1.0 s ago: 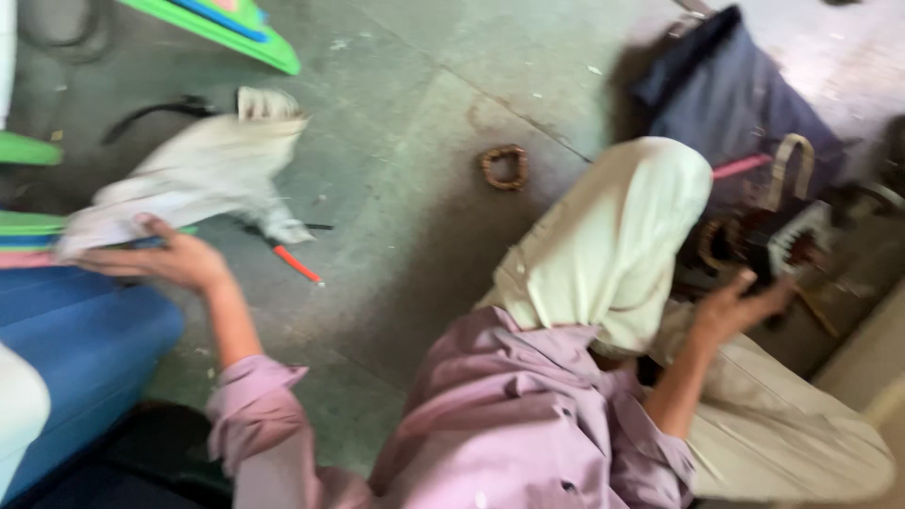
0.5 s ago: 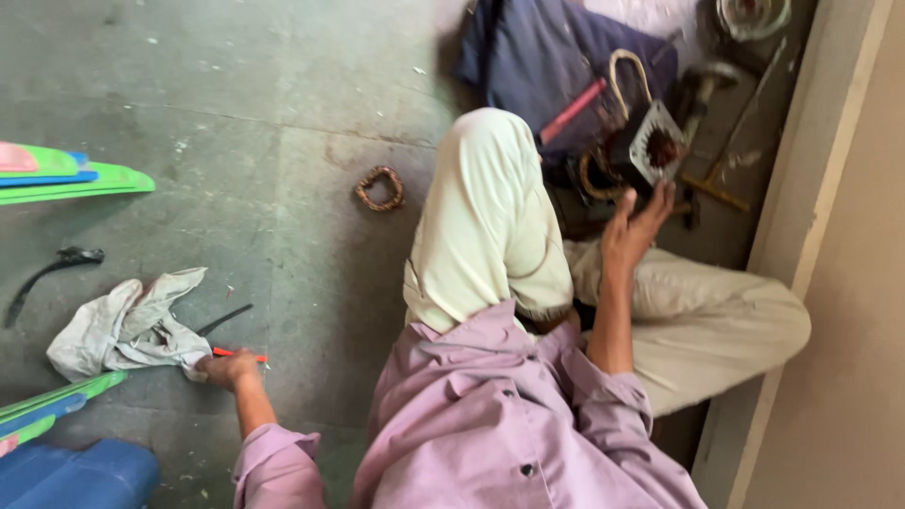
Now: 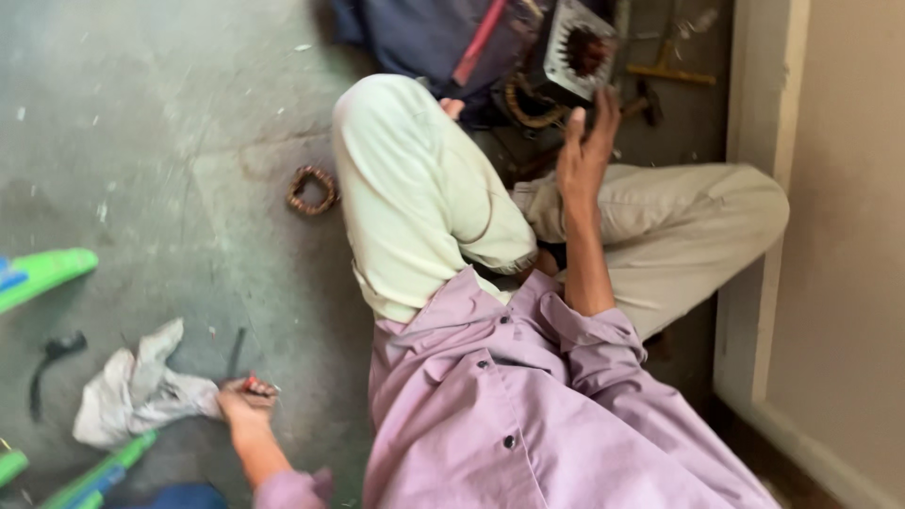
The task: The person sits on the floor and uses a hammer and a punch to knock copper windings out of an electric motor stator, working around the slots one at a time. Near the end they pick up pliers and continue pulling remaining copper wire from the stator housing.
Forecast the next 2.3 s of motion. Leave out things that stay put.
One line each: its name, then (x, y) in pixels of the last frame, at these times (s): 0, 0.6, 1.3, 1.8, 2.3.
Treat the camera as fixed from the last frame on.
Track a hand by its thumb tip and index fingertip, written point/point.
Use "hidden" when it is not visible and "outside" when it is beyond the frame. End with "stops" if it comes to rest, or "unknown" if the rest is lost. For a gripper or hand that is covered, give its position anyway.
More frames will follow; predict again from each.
pliers with one red handle: (240, 376) (534, 167) (613, 105) (614, 88) hidden
square metal motor stator with copper windings: (577, 54) (577, 54) (580, 72) (579, 64) (577, 66)
left hand: (248, 367)/(252, 369) (486, 235)/(494, 199) (590, 97)/(553, 29) (587, 104)/(574, 16) (583, 104)/(565, 20)
right hand: (579, 114)/(599, 88) (561, 219)/(487, 194) (620, 134)/(641, 88) (614, 126)/(630, 67) unknown

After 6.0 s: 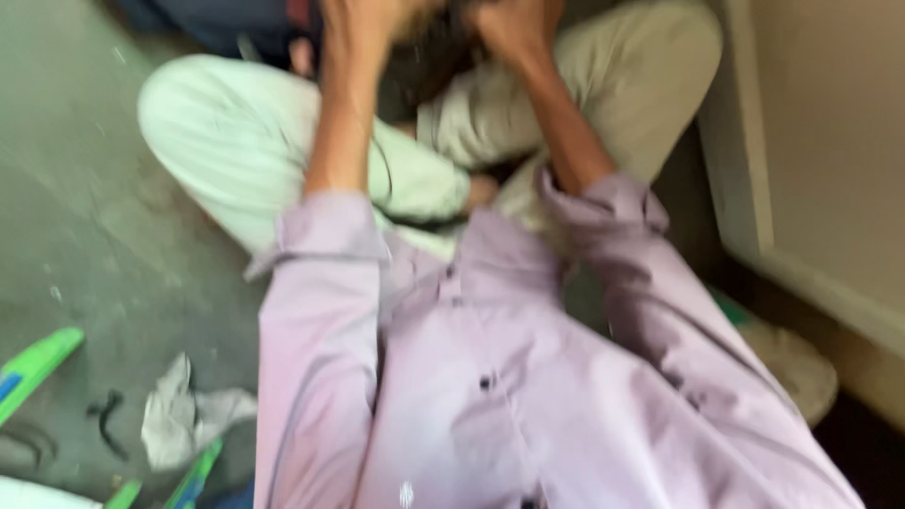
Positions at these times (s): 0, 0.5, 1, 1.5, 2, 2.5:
pliers with one red handle: hidden hidden outside outside outside (455, 14)

